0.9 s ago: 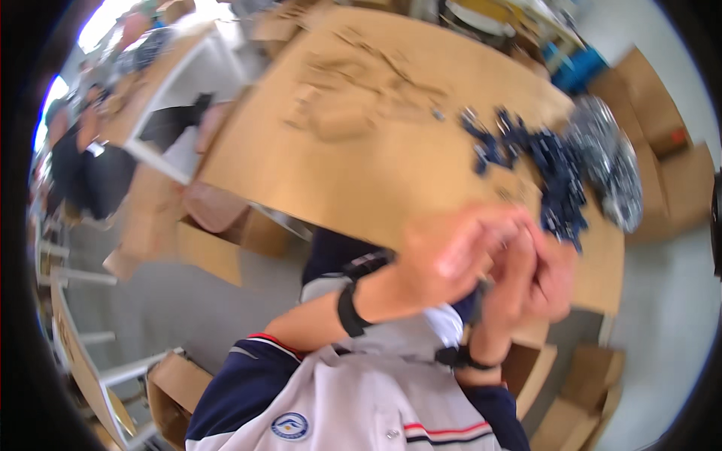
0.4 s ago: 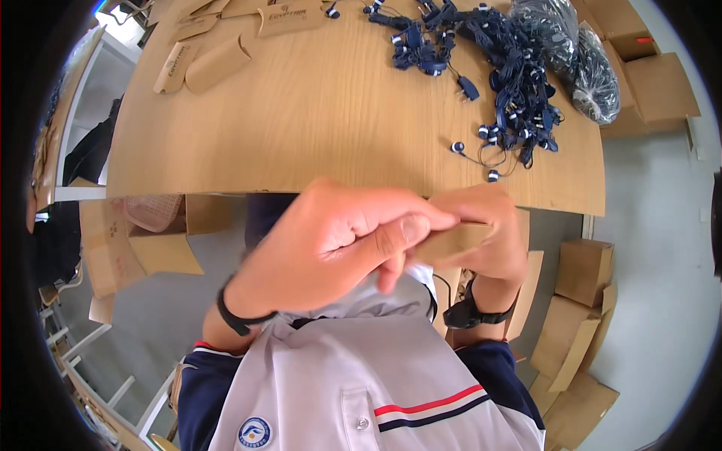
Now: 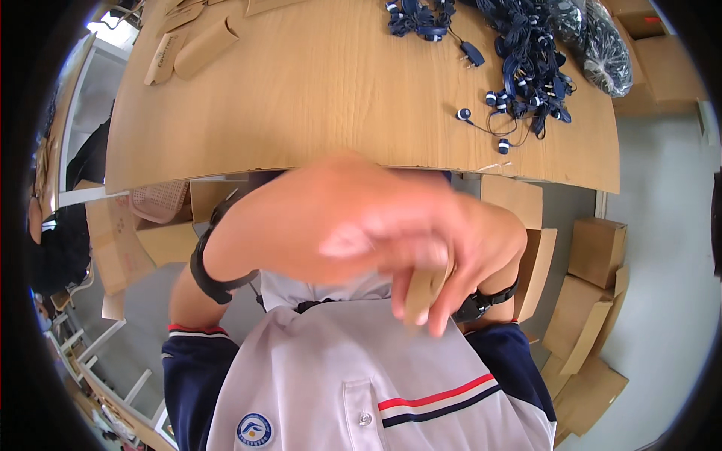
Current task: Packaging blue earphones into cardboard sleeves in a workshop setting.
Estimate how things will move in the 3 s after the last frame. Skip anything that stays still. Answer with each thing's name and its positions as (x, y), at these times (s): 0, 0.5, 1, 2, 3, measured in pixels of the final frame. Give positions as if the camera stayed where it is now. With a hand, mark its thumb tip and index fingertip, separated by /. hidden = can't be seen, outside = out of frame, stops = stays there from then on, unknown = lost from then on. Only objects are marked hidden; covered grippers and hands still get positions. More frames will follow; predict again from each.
brown cardboard sleeve: (426, 288) (448, 133) (571, 188) hidden hidden
bundled blue earphones: (421, 21) (421, 21) (421, 21) (397, 29) outside
left hand: (439, 262)/(448, 248) (440, 159)/(449, 126) (506, 210)/(527, 194) (315, 115)/(325, 98) outside
right hand: (435, 325)/(412, 301) (494, 148)/(479, 109) (599, 232)/(594, 220) (467, 48)/(474, 38) unknown

